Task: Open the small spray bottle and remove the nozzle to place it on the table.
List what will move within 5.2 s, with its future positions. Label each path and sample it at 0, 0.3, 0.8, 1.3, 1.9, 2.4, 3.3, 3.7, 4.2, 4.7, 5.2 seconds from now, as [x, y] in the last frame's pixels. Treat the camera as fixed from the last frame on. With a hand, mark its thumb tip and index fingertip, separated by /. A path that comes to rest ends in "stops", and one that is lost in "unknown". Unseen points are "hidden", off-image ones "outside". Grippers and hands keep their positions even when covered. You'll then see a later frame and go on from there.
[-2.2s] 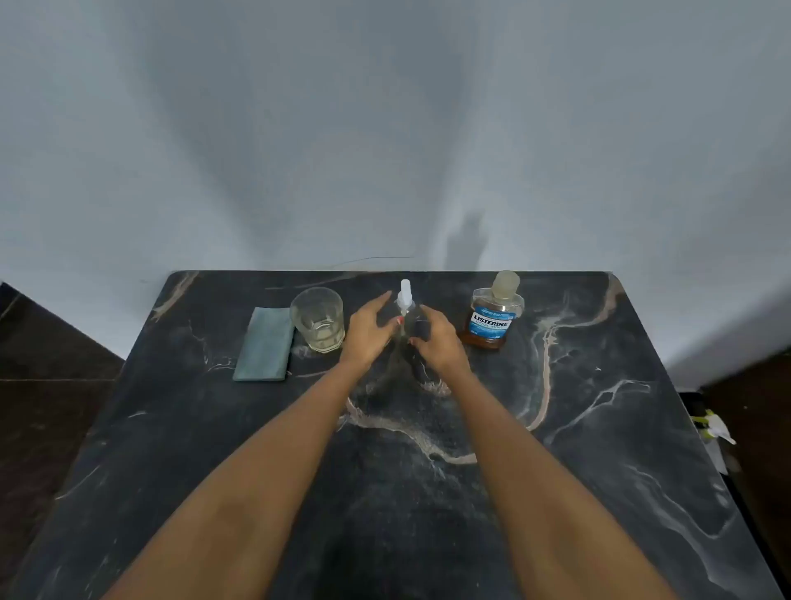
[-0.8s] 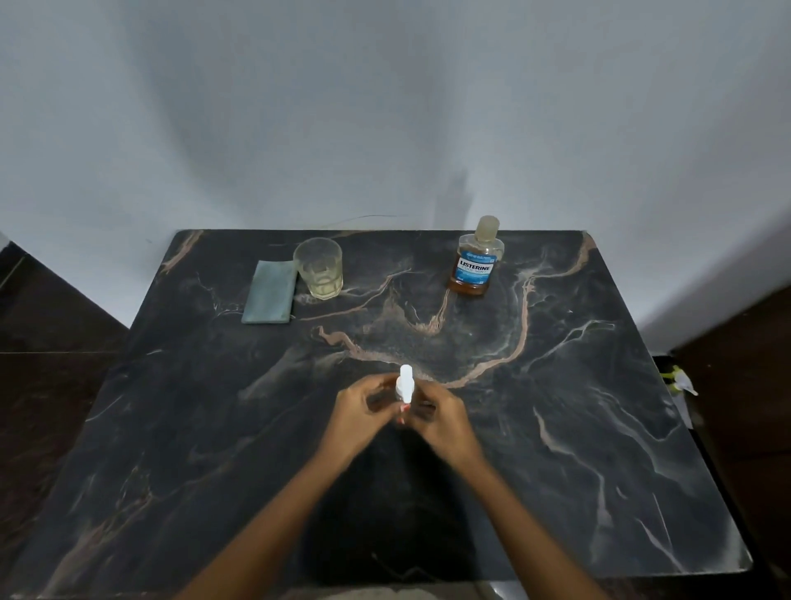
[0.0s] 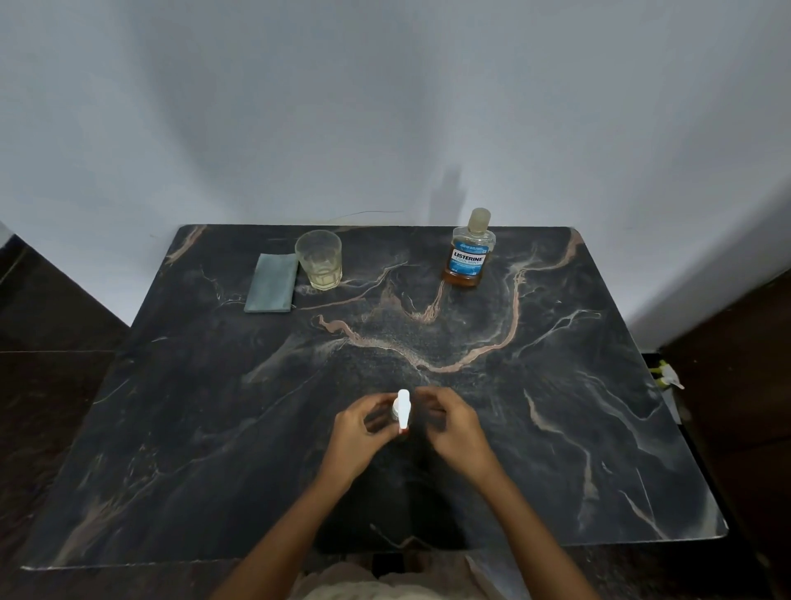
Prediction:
white pump nozzle: [402, 409] [403, 408] [405, 408] [405, 403] [402, 403] [403, 406] [402, 403] [418, 384] [454, 377] [513, 438] [511, 466]
right hand: [430, 424]/[417, 392] [390, 415]/[397, 394] [394, 416]/[393, 399] [387, 415]/[406, 394] [392, 416]/[400, 399] [389, 415]/[402, 397] [385, 417]/[399, 396] [409, 395]/[414, 376] [447, 386]/[456, 363] [515, 431]/[540, 418] [522, 458]/[536, 454]

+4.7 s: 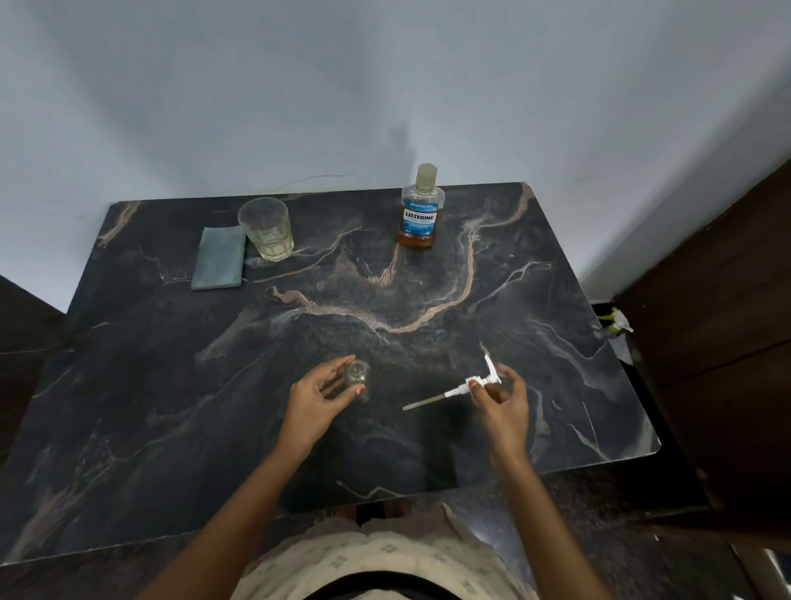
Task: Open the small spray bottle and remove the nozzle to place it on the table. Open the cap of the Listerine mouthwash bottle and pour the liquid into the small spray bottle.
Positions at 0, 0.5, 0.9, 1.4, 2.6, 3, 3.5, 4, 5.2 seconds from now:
white pump nozzle: [467, 386] [469, 413] stops
Listerine mouthwash bottle: [420, 216] [420, 216] [420, 216] [420, 216] [420, 213] [425, 233] [438, 318] [442, 354] [442, 357]
translucent mouthwash cap: [426, 176] [426, 176] [426, 176] [426, 176] [426, 176] [433, 196] [449, 282] [451, 325] [452, 333]
left hand: [361, 391]/[355, 357] [362, 390]/[355, 355] [363, 390]/[354, 351] [338, 368]/[339, 344] [408, 214]/[404, 191] [414, 234]/[410, 212] [429, 320]/[423, 292] [432, 358]/[423, 331] [440, 362]/[433, 329]
right hand: [469, 379]/[492, 365] [479, 405]/[492, 400] [480, 405]/[494, 406] [465, 357]/[467, 358] [426, 216]/[435, 192] [434, 237]/[439, 210] [449, 322]/[453, 286] [450, 361]/[451, 325] [453, 343]/[429, 323]

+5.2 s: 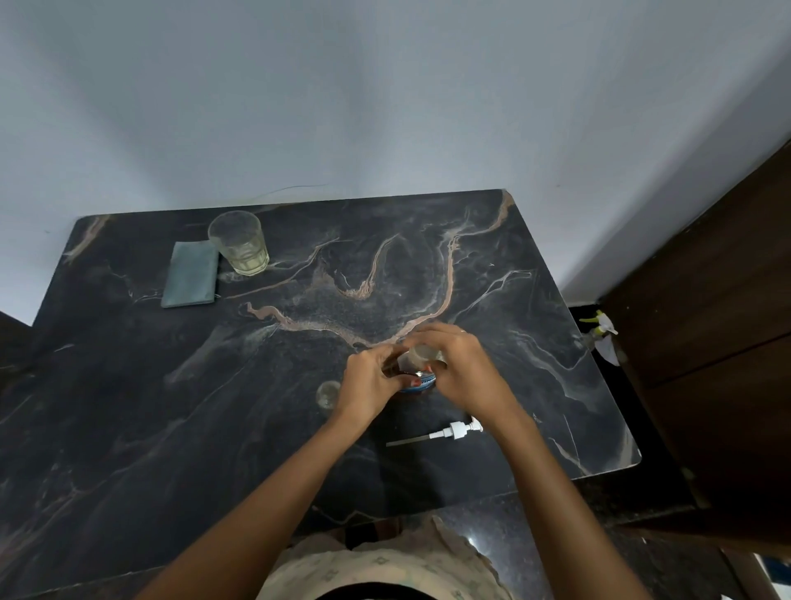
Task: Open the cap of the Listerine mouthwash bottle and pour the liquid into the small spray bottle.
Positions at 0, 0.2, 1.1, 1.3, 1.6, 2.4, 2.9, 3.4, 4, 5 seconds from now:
small clear bottle: [329, 396] [329, 396] [329, 396] [329, 396] [329, 396] [329, 396] [329, 396] [329, 396] [332, 399] [302, 346]
Listerine mouthwash bottle: [418, 376] [417, 377] [419, 379] [421, 378] [422, 375] [425, 380] [424, 379] [418, 376] [404, 376] [372, 286]
translucent mouthwash cap: [423, 355] [425, 349] [426, 350] [429, 346] [463, 336] [498, 384] stops
left hand: [415, 380]/[409, 346] [415, 380]/[409, 347] [415, 381]/[409, 346] [415, 382]/[409, 347] [415, 382]/[408, 346] [414, 380]/[399, 345] [416, 380]/[402, 342] [367, 386]/[355, 328] [347, 417]/[338, 380] [331, 358]/[306, 310]
right hand: [427, 362]/[402, 342] [408, 357]/[405, 332] [412, 358]/[407, 326] [427, 352]/[406, 328] [458, 346]/[439, 316] [489, 391]/[504, 373] [422, 393]/[437, 342] [404, 389]/[416, 353] [397, 391]/[410, 352] [377, 290]/[367, 253]

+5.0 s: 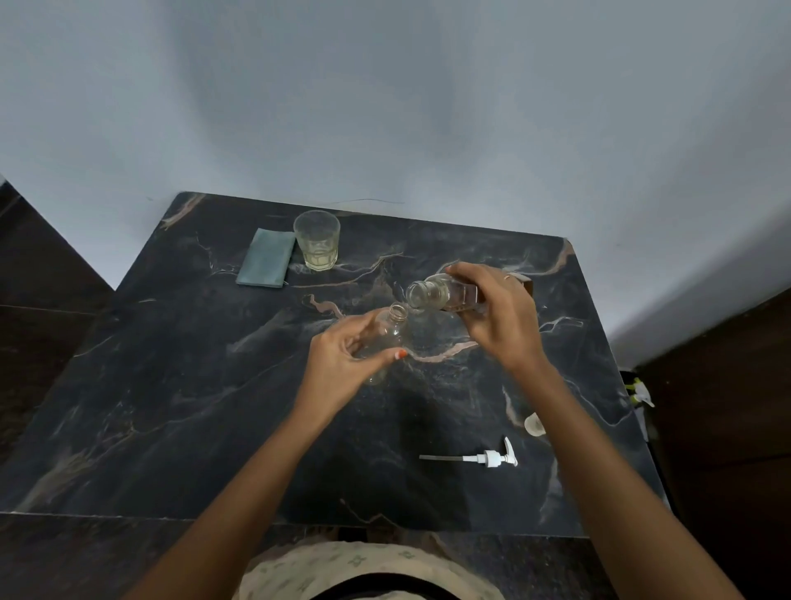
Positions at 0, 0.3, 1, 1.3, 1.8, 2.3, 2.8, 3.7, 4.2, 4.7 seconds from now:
Listerine mouthwash bottle: [467, 294] [468, 285] [472, 267] [472, 265] [475, 263] [478, 262] [479, 262] [480, 259] stops
right hand: [453, 303]/[452, 267] [453, 294]/[449, 260] [460, 277]/[449, 250] [462, 273]/[448, 248] [469, 271]/[451, 246] [470, 273]/[453, 245] [472, 271]/[454, 244] [470, 265]/[455, 242] [473, 261]/[457, 239] [475, 257]/[457, 236]

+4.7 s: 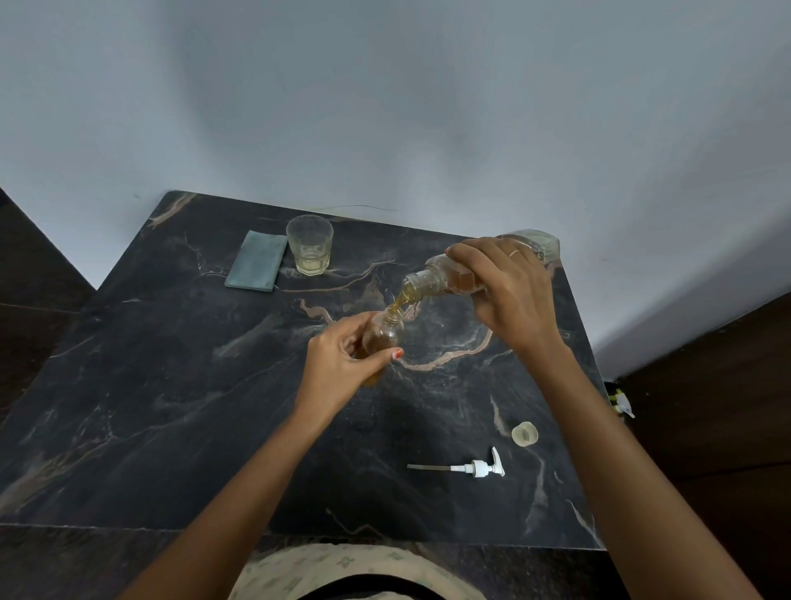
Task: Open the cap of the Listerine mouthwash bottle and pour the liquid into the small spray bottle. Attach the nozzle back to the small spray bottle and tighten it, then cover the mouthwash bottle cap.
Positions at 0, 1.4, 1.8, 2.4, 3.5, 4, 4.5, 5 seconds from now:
small clear bottle: [377, 344] [379, 344] [384, 344] [390, 350] [372, 389] stops
Listerine mouthwash bottle: [478, 267] [478, 268] [476, 277] [471, 308] [464, 386] stops
left hand: [400, 354]/[392, 312] [402, 354]/[392, 311] [404, 356]/[395, 311] [409, 364]/[397, 320] [382, 409]/[379, 373] stops
right hand: [470, 268]/[453, 248] [468, 274]/[453, 249] [470, 284]/[450, 258] [456, 320]/[454, 283] [442, 402]/[466, 367] [449, 415]/[470, 376] [497, 442]/[503, 448] [479, 454]/[503, 468]

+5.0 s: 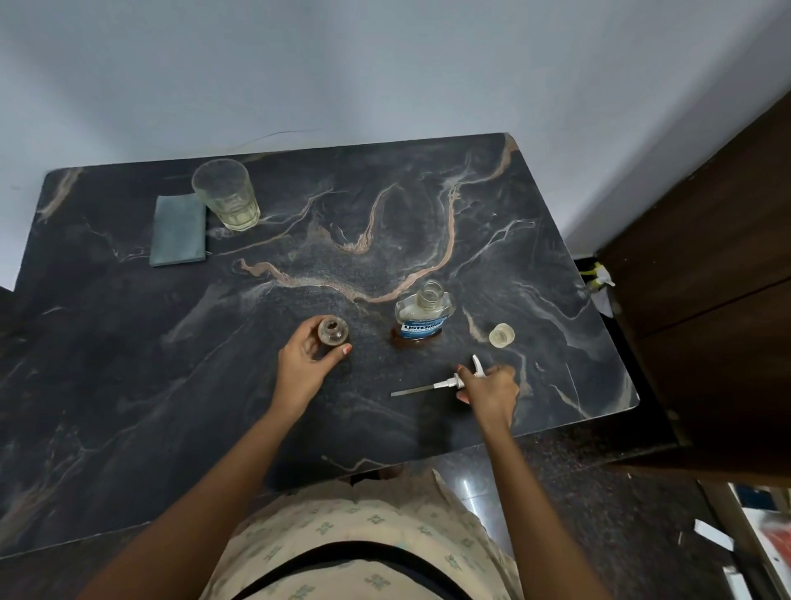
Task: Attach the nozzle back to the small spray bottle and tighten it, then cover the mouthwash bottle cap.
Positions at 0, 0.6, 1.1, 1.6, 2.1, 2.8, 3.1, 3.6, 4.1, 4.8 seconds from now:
white pump nozzle: [454, 381] [420, 305] [338, 289] [323, 323] [326, 319] [332, 318] [331, 323] [327, 320] [331, 318] [334, 321]
right hand: [459, 367]/[484, 374] [423, 291]/[445, 285] [333, 290]/[344, 262] [325, 332]/[331, 311] [314, 336]/[329, 307] [327, 337]/[328, 303] [325, 336]/[327, 314] [321, 335]/[330, 313] [320, 336]/[333, 314] [333, 334]/[323, 310]

